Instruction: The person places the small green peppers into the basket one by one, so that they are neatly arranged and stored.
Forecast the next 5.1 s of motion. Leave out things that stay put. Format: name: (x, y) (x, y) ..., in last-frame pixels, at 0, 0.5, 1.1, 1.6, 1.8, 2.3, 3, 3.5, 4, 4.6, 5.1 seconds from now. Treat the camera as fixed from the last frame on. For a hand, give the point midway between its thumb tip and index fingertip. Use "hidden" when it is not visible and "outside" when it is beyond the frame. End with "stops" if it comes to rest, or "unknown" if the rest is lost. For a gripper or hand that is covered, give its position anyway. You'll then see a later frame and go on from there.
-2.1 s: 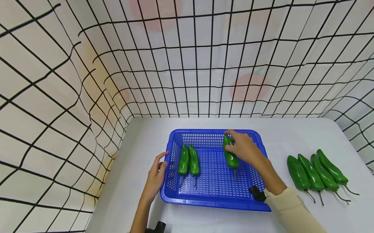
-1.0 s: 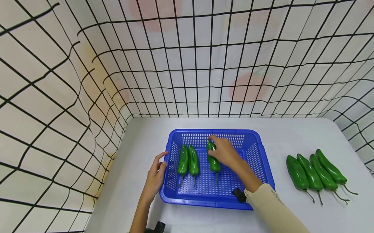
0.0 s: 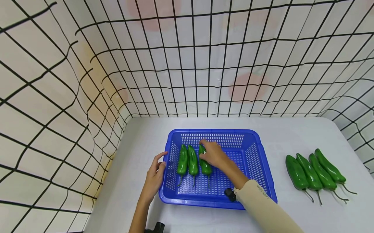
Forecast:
right hand: (202, 148) (200, 150) (201, 148) (215, 140) (224, 137) (256, 132) (288, 145) (294, 155) (290, 159) (290, 160) (290, 157)

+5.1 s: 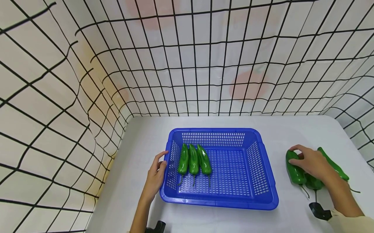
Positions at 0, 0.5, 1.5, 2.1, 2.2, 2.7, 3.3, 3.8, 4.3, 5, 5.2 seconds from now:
blunt-tipped green pepper: (295, 168) (294, 162) (287, 154) (280, 148) (278, 148) (269, 145) (258, 144) (250, 147) (241, 149) (229, 153) (226, 155)
right hand: (292, 155) (291, 151) (283, 141) (277, 136) (275, 135) (265, 132) (254, 132) (245, 135) (237, 138) (225, 142) (222, 144)

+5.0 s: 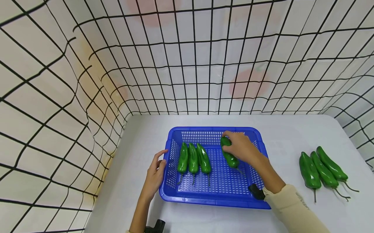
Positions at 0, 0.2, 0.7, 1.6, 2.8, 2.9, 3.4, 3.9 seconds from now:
blunt-tipped green pepper: (229, 152) (226, 154) (220, 157) (213, 160) stops
right hand: (225, 141) (222, 143) (215, 147) (208, 150) (211, 147) (211, 146) (225, 138) (263, 135)

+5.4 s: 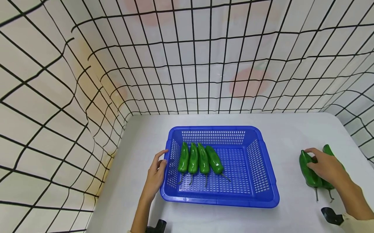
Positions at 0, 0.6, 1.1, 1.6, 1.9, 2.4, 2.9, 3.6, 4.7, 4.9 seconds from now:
pointed green pepper: (309, 170) (309, 170) (308, 168) (305, 162) (301, 158) (293, 153) (284, 148) (272, 144) (247, 146) (243, 147)
right hand: (310, 158) (308, 158) (308, 157) (304, 151) (300, 146) (292, 141) (283, 137) (270, 132) (244, 135) (241, 137)

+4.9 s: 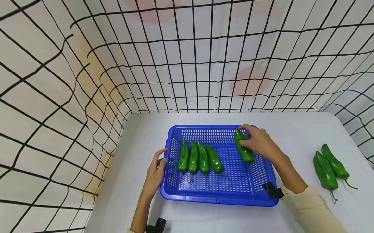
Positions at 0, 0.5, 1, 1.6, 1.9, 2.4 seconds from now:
pointed green pepper: (243, 146) (237, 151) (231, 155) (223, 160) stops
right hand: (241, 136) (234, 140) (226, 145) (219, 149) (217, 148) (221, 145)

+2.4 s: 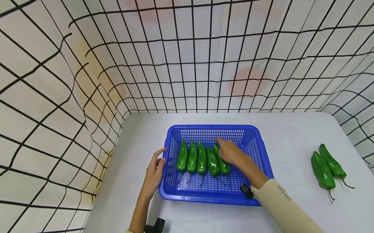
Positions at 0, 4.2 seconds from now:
right hand: (220, 145) (321, 156)

